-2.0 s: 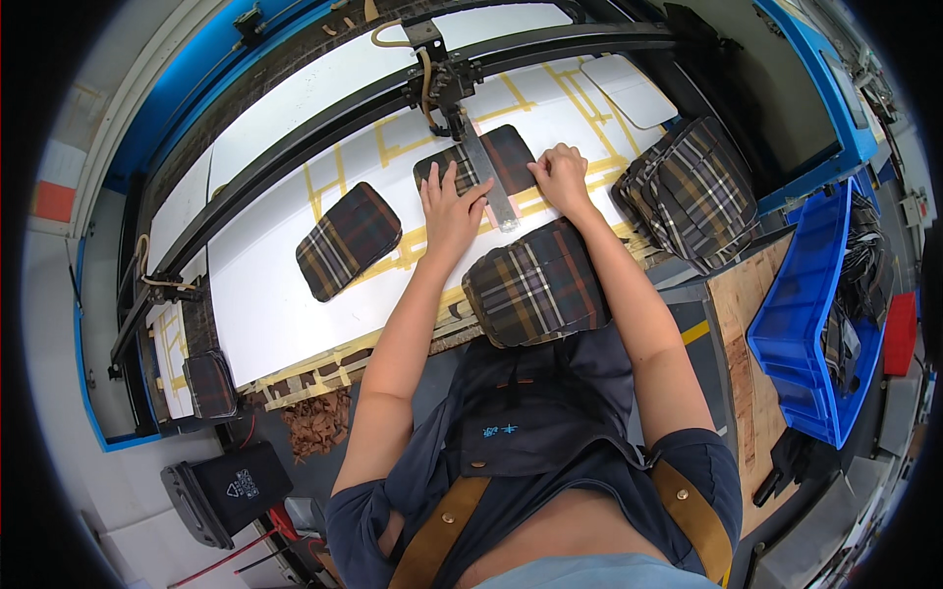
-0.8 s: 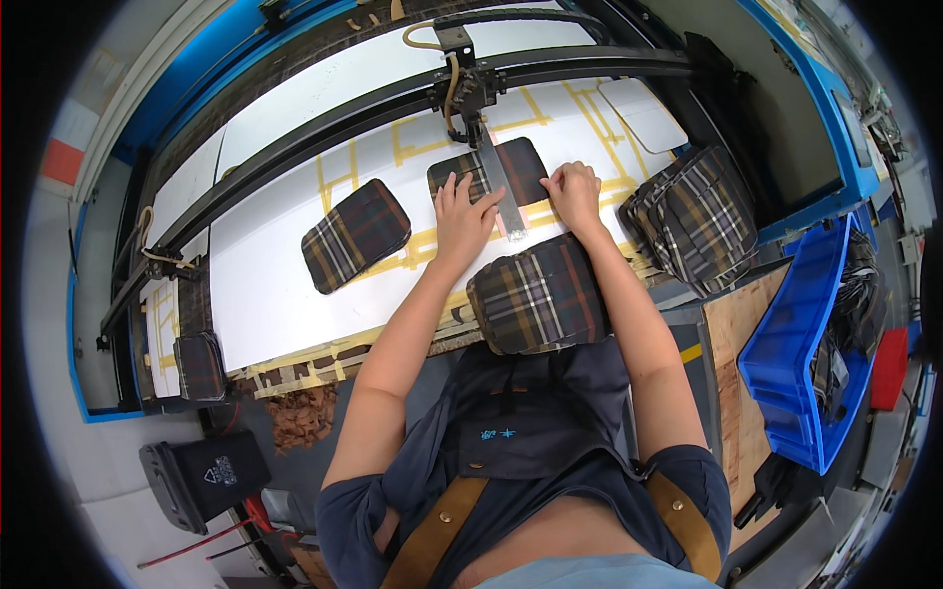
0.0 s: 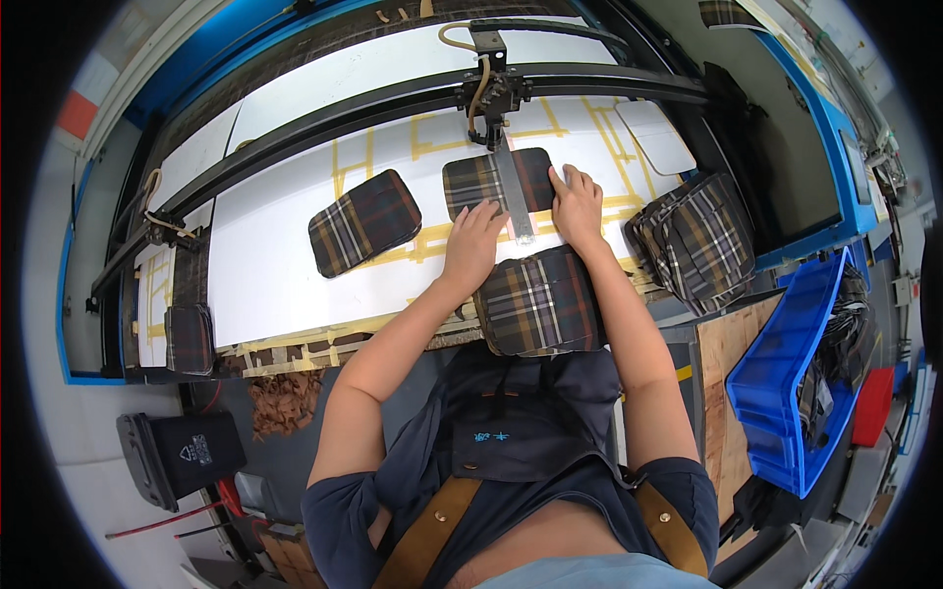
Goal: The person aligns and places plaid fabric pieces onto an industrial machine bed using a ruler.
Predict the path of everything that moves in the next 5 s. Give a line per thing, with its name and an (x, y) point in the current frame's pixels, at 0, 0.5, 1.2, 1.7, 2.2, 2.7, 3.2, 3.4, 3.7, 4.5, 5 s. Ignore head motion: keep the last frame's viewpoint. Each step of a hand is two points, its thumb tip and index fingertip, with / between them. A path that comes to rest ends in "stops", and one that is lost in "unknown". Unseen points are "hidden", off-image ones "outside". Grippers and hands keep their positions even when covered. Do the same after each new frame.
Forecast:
steel ruler: (511, 186) (511, 186) (538, 170) (597, 158) stops
left hand: (494, 233)/(505, 213) (492, 233)/(507, 214) (494, 234)/(506, 215) (489, 231)/(500, 214) (484, 236)/(499, 216) (506, 228)/(502, 223) (509, 256)/(484, 268) (509, 248)/(484, 264) (503, 236)/(481, 258) (500, 231)/(476, 253) (497, 226)/(475, 250)
right hand: (560, 196)/(554, 170) (549, 198)/(549, 186) (552, 187)/(559, 195) (801, 166)/(797, 155) (866, 199)/(867, 178) (868, 216)/(880, 212) (591, 374)/(600, 366) stops

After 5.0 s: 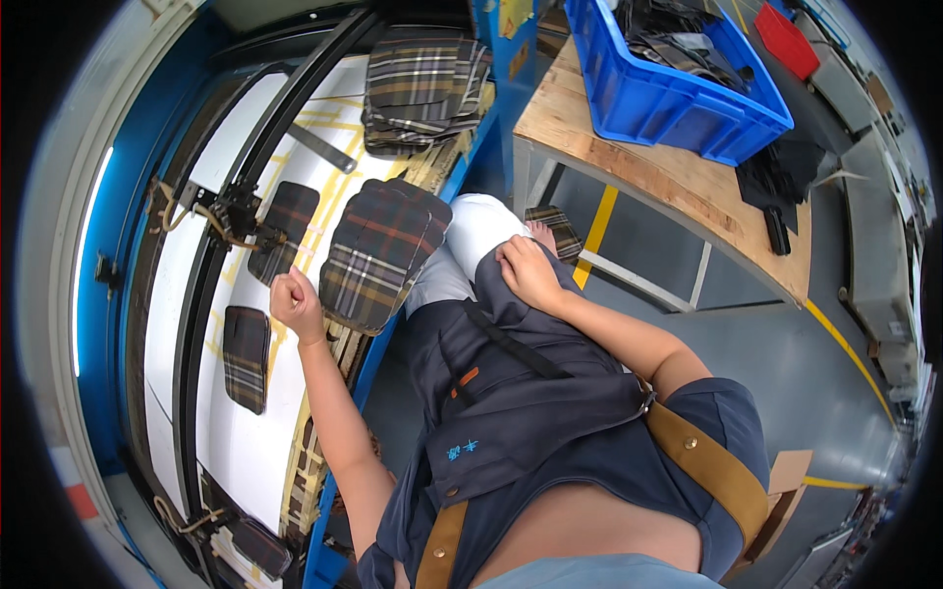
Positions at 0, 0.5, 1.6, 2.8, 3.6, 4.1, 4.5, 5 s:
plaid fabric piece: (380, 255) (380, 255) (380, 255) (380, 255) (380, 255) (367, 262) (356, 262) (353, 267)
left hand: (295, 266)/(298, 296) (285, 270)/(289, 300) (274, 275)/(280, 304) (267, 282)/(275, 311) (276, 282)/(284, 309) (282, 283)/(288, 309) (266, 283)/(254, 288) (262, 273)/(258, 278)

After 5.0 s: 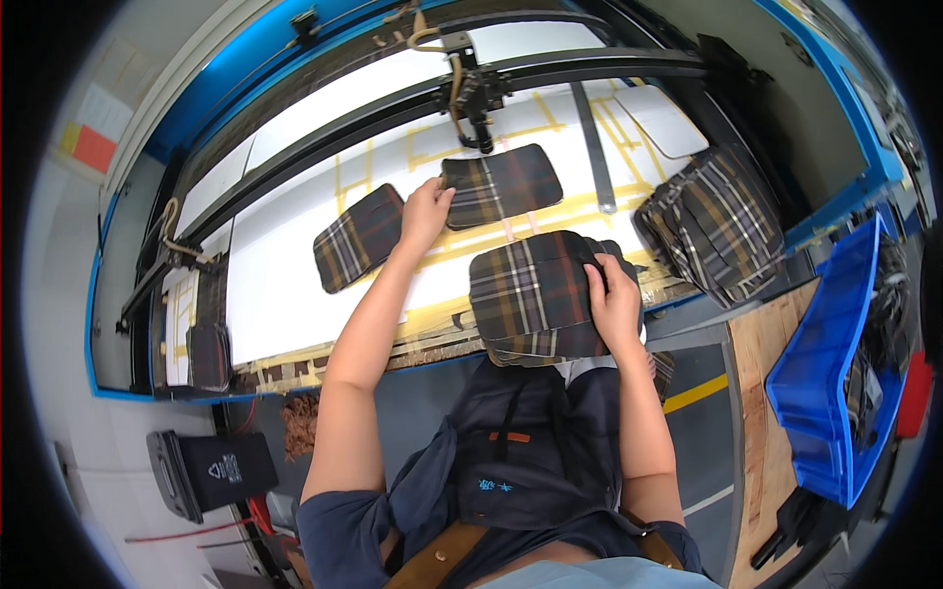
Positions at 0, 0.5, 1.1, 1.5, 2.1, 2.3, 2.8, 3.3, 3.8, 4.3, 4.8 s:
steel ruler: (594, 146) (594, 146) (594, 146) (594, 146) (594, 146) (594, 146) (603, 142) (517, 182) stops
plaid fabric piece: (501, 186) (361, 229) stops
plaid fabric piece: (536, 284) (539, 284) (516, 199) (504, 187) stops
left hand: (453, 189)/(444, 185) (319, 244)/(326, 244) (440, 208)/(441, 192) (454, 195)/(459, 187) (455, 196)/(458, 186) (474, 207)/(480, 196) (500, 222)/(505, 207) (501, 222)/(502, 209) (502, 221)/(502, 207) (515, 225)/(516, 204) (513, 223)/(515, 204)
right hand: (595, 266)/(598, 259) (597, 267)/(601, 259) (566, 181)/(568, 179) (556, 174)/(555, 158) (557, 170)/(555, 164) (572, 172)/(575, 165) (612, 168)/(617, 166) (529, 196)/(535, 182) (525, 210)/(524, 190) (560, 179)/(572, 181) (559, 182)/(573, 186)

